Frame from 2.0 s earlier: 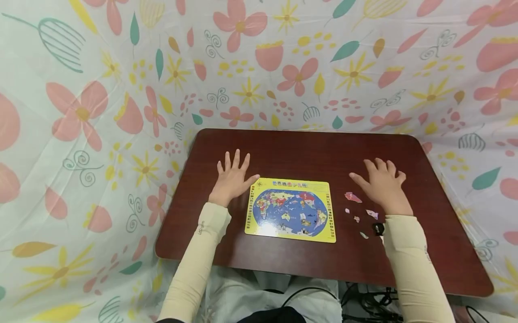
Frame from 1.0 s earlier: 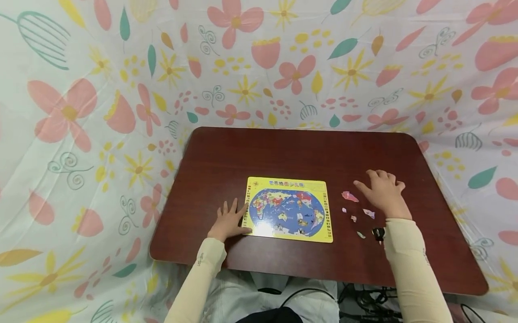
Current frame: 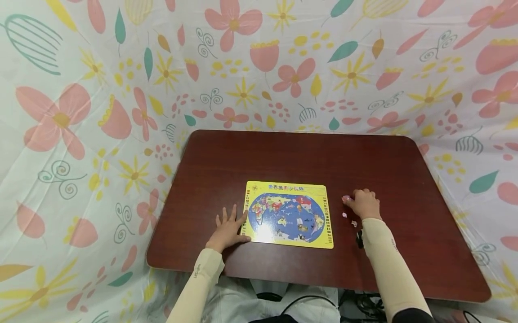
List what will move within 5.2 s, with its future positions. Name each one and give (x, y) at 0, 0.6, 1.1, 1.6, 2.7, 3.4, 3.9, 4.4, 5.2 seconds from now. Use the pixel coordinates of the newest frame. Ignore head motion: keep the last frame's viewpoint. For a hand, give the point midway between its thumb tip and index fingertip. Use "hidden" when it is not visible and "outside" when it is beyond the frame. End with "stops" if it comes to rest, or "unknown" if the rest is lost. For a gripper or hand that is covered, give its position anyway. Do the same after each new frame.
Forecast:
large pink puzzle piece: (346, 199) (347, 198) (346, 192) (323, 191) (304, 197) stops
right hand: (357, 200) (357, 199) (350, 192) (328, 193) (308, 199) (311, 197) (348, 206) (353, 213) (353, 213)

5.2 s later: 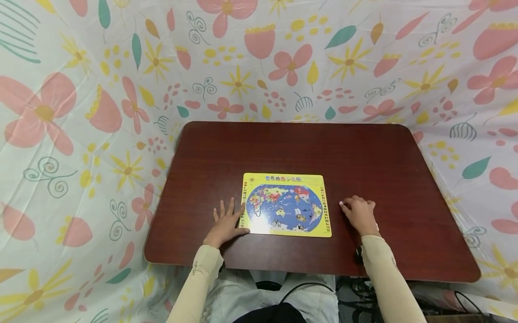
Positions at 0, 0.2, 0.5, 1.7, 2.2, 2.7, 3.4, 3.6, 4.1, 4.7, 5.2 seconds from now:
tiny pale pink puzzle piece: (341, 204) (340, 199) (328, 192) (293, 191) (292, 191) hidden hidden hidden hidden hidden hidden
lilac puzzle piece: (367, 207) (367, 207) (367, 207) (367, 207) (367, 207) (367, 207) (367, 207) (366, 206) (364, 205) (357, 201) (312, 194)
right hand: (350, 203) (349, 200) (338, 193) (300, 192) (299, 192) (299, 194) (344, 195) (360, 198) (373, 204) (366, 202) (319, 198)

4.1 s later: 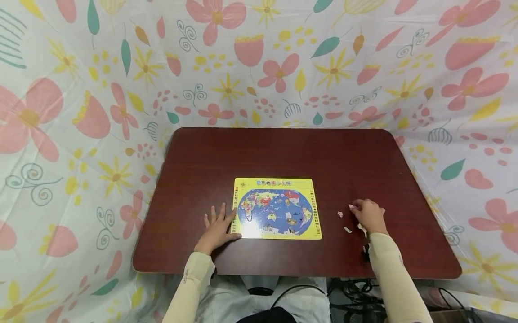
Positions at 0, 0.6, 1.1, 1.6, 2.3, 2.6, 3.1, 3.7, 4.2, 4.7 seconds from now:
lilac puzzle piece: (351, 206) (345, 203) (301, 197) (294, 197) hidden hidden hidden hidden hidden hidden
right hand: (360, 205) (353, 203) (309, 201) (301, 201) (308, 199) (334, 204) (354, 215) (356, 231) stops

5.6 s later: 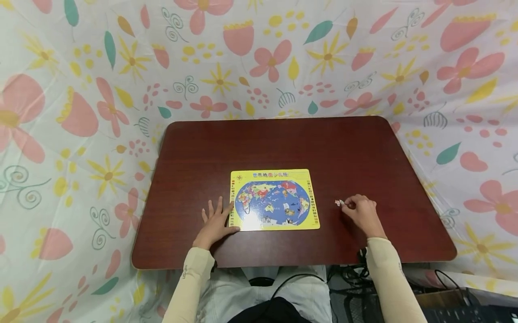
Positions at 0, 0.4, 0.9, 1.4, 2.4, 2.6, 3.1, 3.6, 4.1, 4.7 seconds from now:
small pale green puzzle piece: (342, 203) (330, 197) (305, 195) (295, 195) hidden hidden hidden hidden hidden hidden
right hand: (353, 207) (341, 200) (317, 197) (304, 196) (316, 197) (331, 200) (363, 210) (366, 212) (367, 215) (366, 218)

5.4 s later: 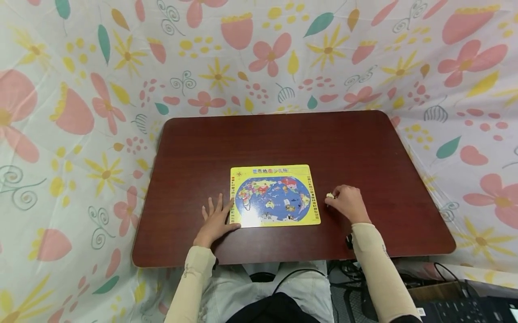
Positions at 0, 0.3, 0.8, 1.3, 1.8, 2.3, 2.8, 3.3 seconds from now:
pale yellow puzzle piece: (329, 196) (314, 195) (305, 199) stops
right hand: (339, 199) (325, 197) (313, 202) (315, 201) (313, 199) (338, 194) (347, 199) (346, 200)

